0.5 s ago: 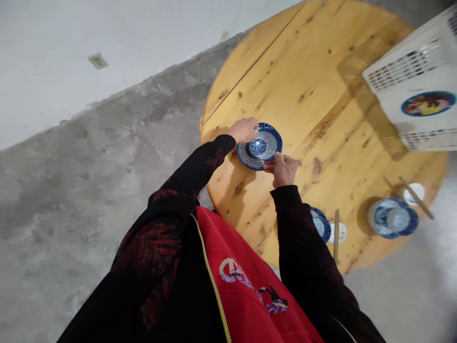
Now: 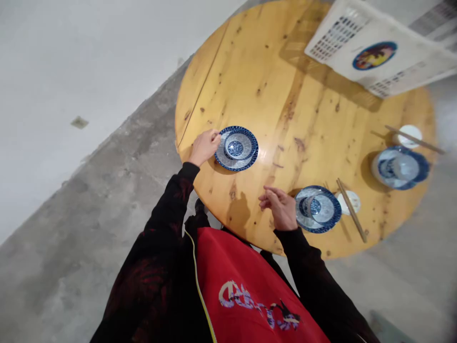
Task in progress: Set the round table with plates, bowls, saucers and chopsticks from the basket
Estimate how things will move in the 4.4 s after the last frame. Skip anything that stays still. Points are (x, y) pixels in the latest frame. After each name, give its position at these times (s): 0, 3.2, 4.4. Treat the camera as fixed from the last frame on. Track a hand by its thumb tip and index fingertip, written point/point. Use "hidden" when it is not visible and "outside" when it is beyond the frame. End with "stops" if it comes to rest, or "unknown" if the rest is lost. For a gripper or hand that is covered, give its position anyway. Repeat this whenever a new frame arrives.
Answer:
left hand: (218, 137)/(221, 138) outside (417, 13)/(399, 26)

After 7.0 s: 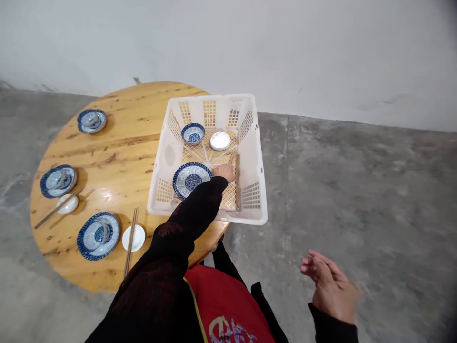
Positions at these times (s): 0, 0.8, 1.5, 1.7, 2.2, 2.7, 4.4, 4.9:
pair of wooden chopsticks: (231, 164) (247, 159) (235, 149) (234, 149) (228, 155) (231, 156) (313, 195) (227, 241)
small white saucer: (220, 140) (220, 140) (220, 140) (220, 140) (220, 140) (220, 140) (220, 142) (199, 153)
left hand: (232, 176)/(230, 172) (242, 176)/(238, 175) (236, 146)/(226, 159) (234, 144)/(223, 157) (231, 147)/(227, 159) (234, 147)/(223, 160) (210, 146)/(210, 147) (184, 165)/(185, 179)
right hand: (313, 253)/(311, 253) (236, 186)/(234, 187) (228, 169)/(226, 170) (225, 166)/(223, 167) (224, 171)/(220, 172) (226, 173)/(222, 173) (302, 196)/(300, 195) unknown

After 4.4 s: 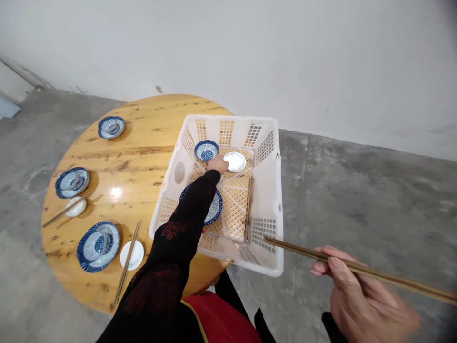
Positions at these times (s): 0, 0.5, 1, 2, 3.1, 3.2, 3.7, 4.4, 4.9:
pair of wooden chopsticks: (353, 268) (237, 301) (142, 328) outside outside outside (33, 156) (45, 151) (52, 151)
small white saucer: (234, 162) (208, 187) outside outside outside outside (28, 144) (95, 141) (96, 140)
left hand: (224, 165)/(223, 166) (193, 194)/(193, 210) outside outside outside outside (34, 146)/(33, 151) (104, 144)/(100, 144) (106, 144)/(102, 143)

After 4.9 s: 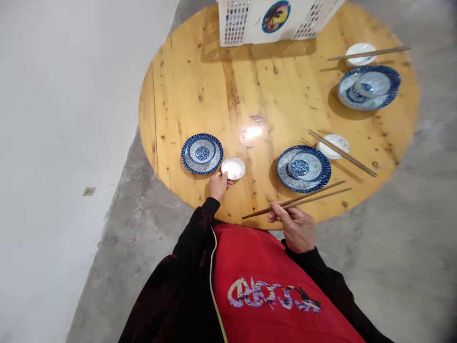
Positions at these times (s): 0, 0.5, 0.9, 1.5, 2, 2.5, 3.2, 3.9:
pair of wooden chopsticks: (295, 201) (269, 185) (255, 184) (245, 181) (240, 173) (236, 170) stops
left hand: (227, 172)/(227, 179) (227, 171)/(227, 177) (228, 170)/(226, 176) (228, 169)/(227, 175) (230, 190)/(230, 198) (213, 186)/(226, 191) (226, 194)/(228, 200) (232, 193)/(232, 199)
right hand: (274, 204)/(271, 206) (255, 193)/(257, 200) (244, 191)/(248, 197) (236, 186)/(243, 190) (229, 179)/(235, 182) (226, 170)/(231, 174) (227, 176)/(232, 179) (228, 176)/(233, 180)

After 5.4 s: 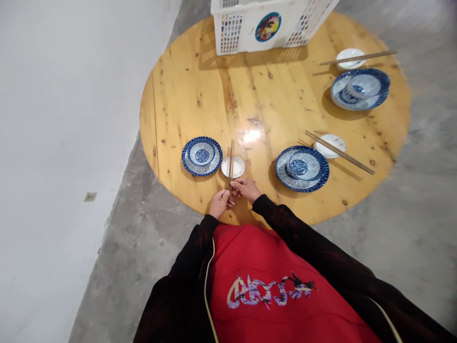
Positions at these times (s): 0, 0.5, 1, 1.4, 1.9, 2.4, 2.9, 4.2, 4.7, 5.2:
left hand: (232, 190)/(232, 197) (231, 191)/(232, 197) (231, 190)/(231, 197) (231, 189)/(230, 197) (226, 186)/(227, 196) (217, 188)/(219, 194) (203, 181)/(205, 185) (411, 252)/(410, 257) outside outside
right hand: (227, 183)/(232, 187) (228, 182)/(232, 186) (228, 181)/(232, 186) (227, 180)/(232, 185) (234, 180)/(236, 186) (243, 204)/(246, 209) (245, 213)/(245, 216) (409, 257)/(383, 253) unknown

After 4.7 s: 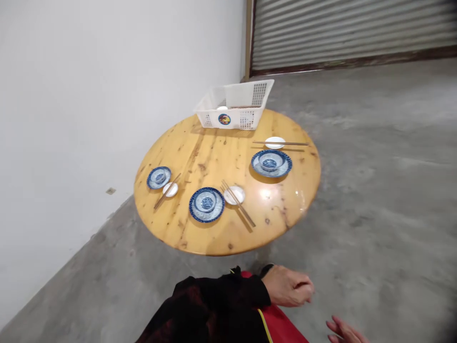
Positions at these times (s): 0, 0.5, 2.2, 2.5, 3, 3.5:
left hand: (306, 288)/(310, 298) (405, 268)/(416, 279) (340, 101)/(343, 103) (330, 92)/(331, 95) (282, 79)/(281, 84) (252, 108)/(249, 114)

